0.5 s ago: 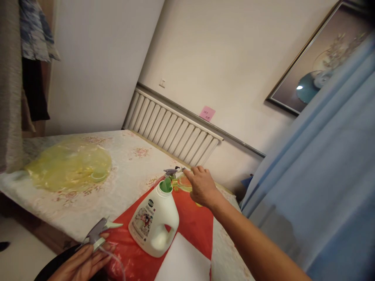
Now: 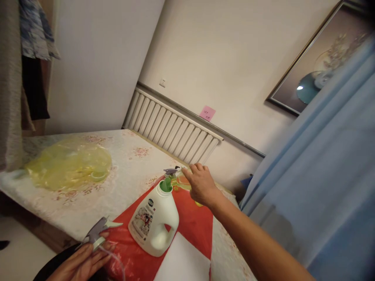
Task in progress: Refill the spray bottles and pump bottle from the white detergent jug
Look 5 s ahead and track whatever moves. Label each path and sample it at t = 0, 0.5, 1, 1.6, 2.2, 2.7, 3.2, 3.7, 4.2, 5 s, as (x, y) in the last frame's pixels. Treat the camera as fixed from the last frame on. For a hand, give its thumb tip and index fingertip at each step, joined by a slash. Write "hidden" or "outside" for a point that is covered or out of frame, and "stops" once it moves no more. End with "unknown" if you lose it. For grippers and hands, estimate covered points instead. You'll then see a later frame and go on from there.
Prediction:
clear yellowish spray bottle: (185, 182) (182, 182) (179, 182) (182, 185) (189, 245) (193, 265) (190, 275) outside outside outside
grey spray head with pale green trigger: (98, 231) (98, 231) (97, 231) (95, 232) (128, 200) (156, 205) (181, 232) (184, 238) (185, 236) (189, 238)
right hand: (193, 187)/(183, 171) (190, 185)/(180, 173) (185, 182)/(177, 174) (189, 194)/(181, 176) (184, 258)/(191, 225) outside/(196, 242) outside/(192, 248) outside/(189, 249) outside/(188, 247) outside/(182, 267)

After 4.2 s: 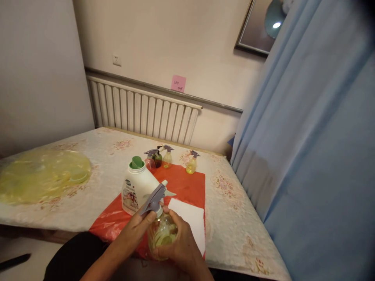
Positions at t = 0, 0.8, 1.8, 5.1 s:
clear yellowish spray bottle: (162, 235) (163, 238) (164, 239) (162, 168)
grey spray head with pale green trigger: (156, 199) (159, 200) (162, 207) (162, 157)
ribbed yellow spray bottle: (191, 166) (191, 166) (191, 166) (201, 161)
grey spray head with pink trigger: (194, 154) (194, 154) (194, 154) (204, 152)
left hand: (156, 210)/(161, 203) (161, 211)/(165, 200) (165, 210)/(167, 201) unknown
right hand: (156, 254)/(162, 207) (155, 256)/(160, 221) (157, 258)/(161, 221) (201, 161)/(204, 161)

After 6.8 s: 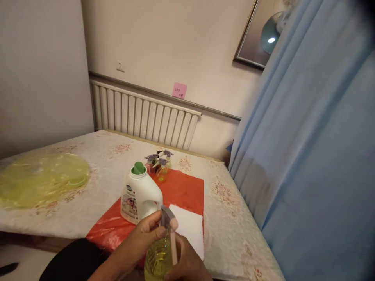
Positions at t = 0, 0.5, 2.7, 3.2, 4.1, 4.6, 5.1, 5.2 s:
grey spray head with pink trigger: (169, 221) (170, 214) (163, 215) (162, 214) (157, 207) (147, 194) (131, 191) (131, 191)
left hand: (170, 226)/(174, 222) (165, 223)/(171, 217) (168, 225)/(173, 217) (167, 227)/(171, 222) (165, 221)/(166, 215) (155, 205)/(157, 205) (147, 200)/(147, 196) (146, 201)/(148, 195)
right hand: outside/(156, 241) outside/(157, 232) outside/(158, 232) outside/(157, 234) outside/(158, 236) stops

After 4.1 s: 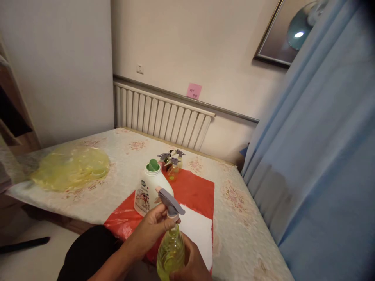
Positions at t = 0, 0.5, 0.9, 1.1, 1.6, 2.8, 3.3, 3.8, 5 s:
ribbed yellow spray bottle: (171, 254) (172, 255) (172, 255) (172, 255) (177, 250) (171, 167) (170, 165) stops
grey spray head with pink trigger: (171, 204) (162, 191) (148, 185) (148, 185) (116, 188) hidden (105, 222) stops
left hand: (178, 219)/(179, 213) (169, 202)/(171, 202) (163, 196)/(162, 192) (162, 197)/(163, 192) (128, 191)/(130, 186) unknown
right hand: outside/(169, 232) outside/(169, 236) outside/(170, 235) outside/(170, 234) (172, 274)/(175, 230) (179, 175)/(173, 160) (180, 171)/(172, 158) (181, 169)/(172, 157) (181, 164)/(171, 154)

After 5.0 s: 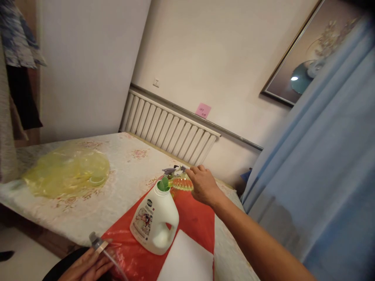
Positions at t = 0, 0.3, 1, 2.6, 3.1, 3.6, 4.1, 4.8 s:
ribbed yellow spray bottle: (183, 183) (183, 182) (180, 181) (191, 253) (187, 263) outside outside outside
grey spray head with pink trigger: (98, 243) (98, 243) (98, 243) (151, 199) (178, 224) (185, 229) (194, 228) (206, 233)
left hand: (100, 250)/(107, 234) (100, 251)/(107, 238) (100, 251)/(107, 234) (166, 205)/(163, 196) (188, 240)/(188, 231) (191, 251)/(194, 243) (201, 248)/(202, 240) (208, 249)/(203, 240)
right hand: (196, 187)/(186, 174) (196, 186)/(185, 172) (191, 182)/(182, 172) (185, 279)/(193, 233) outside/(188, 240) outside/(182, 264) outside/(186, 264) outside/(187, 265)

